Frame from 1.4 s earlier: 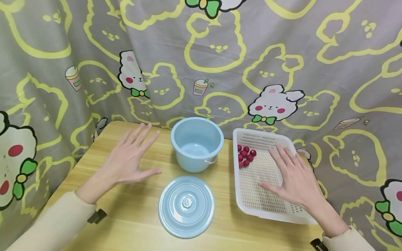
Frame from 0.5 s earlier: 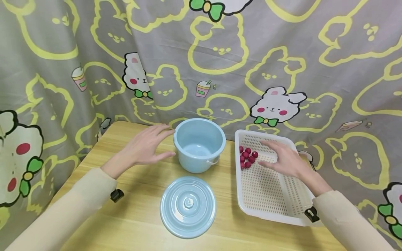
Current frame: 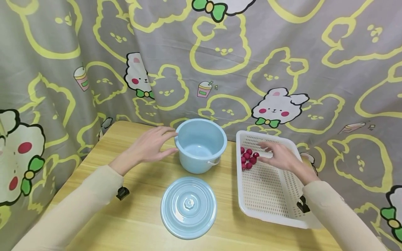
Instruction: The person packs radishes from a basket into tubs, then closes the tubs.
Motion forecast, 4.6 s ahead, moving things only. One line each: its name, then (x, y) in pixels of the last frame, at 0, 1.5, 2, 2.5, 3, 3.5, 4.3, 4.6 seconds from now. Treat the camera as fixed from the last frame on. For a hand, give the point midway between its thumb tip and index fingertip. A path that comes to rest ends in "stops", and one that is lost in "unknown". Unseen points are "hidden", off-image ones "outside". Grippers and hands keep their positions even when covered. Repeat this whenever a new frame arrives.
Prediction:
small red radish: (256, 155) (256, 155) (256, 156) (256, 155) (257, 150) (255, 145) (249, 140) (244, 138)
right hand: (260, 152) (259, 152) (257, 154) (257, 154) (259, 149) (257, 144) (251, 139) (246, 137)

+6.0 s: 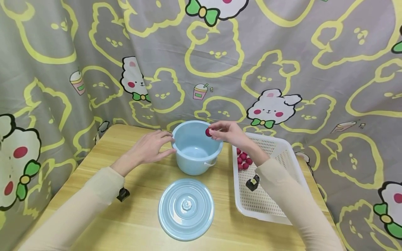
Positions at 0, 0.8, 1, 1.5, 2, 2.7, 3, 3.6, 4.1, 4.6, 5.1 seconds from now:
small red radish: (209, 132) (196, 137) (194, 138) (194, 143) (193, 148) stops
right hand: (210, 131) (196, 135) (194, 137) (193, 138) (195, 133) (211, 133) (226, 134) (244, 139) (251, 144) (253, 148) (251, 153)

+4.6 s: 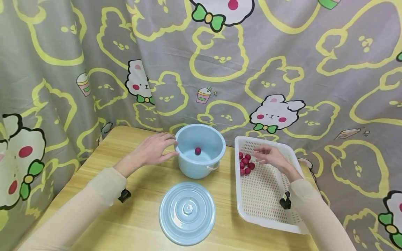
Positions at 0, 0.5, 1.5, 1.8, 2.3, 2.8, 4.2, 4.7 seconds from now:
small red radish: (252, 166) (252, 166) (252, 166) (252, 165) (252, 165) (255, 162) (245, 148) (233, 144)
right hand: (255, 152) (254, 157) (252, 164) (252, 166) (253, 166) (256, 162) (246, 148) (234, 144)

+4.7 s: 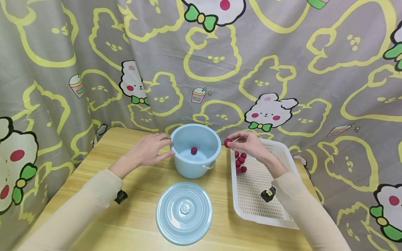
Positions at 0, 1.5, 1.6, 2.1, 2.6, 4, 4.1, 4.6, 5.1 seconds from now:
small red radish: (227, 143) (200, 138) (198, 139) (194, 143) (189, 150) hidden hidden hidden hidden
right hand: (229, 143) (200, 138) (199, 138) (193, 143) (191, 145) (214, 138) (218, 138) (235, 140) (245, 142)

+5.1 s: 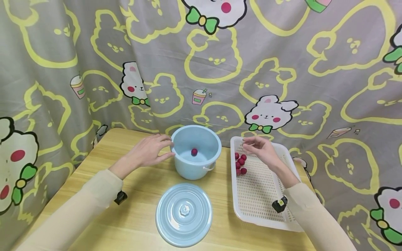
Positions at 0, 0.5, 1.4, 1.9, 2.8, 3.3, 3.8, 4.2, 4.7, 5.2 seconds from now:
right hand: (246, 144) (250, 146) (250, 150) (248, 152) (245, 156) stops

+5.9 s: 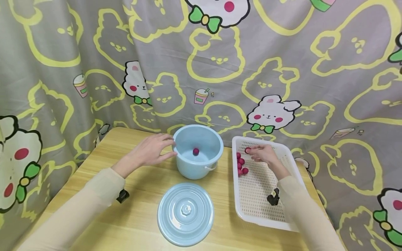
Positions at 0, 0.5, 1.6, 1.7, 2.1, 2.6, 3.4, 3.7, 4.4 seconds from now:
small red radish: (247, 150) (246, 147) (232, 140) (230, 139) (220, 138) (208, 138) (198, 143) (197, 144) (183, 155)
right hand: (249, 151) (248, 147) (234, 141) (232, 140) (221, 138) (209, 139) (198, 144) (197, 146) (203, 141)

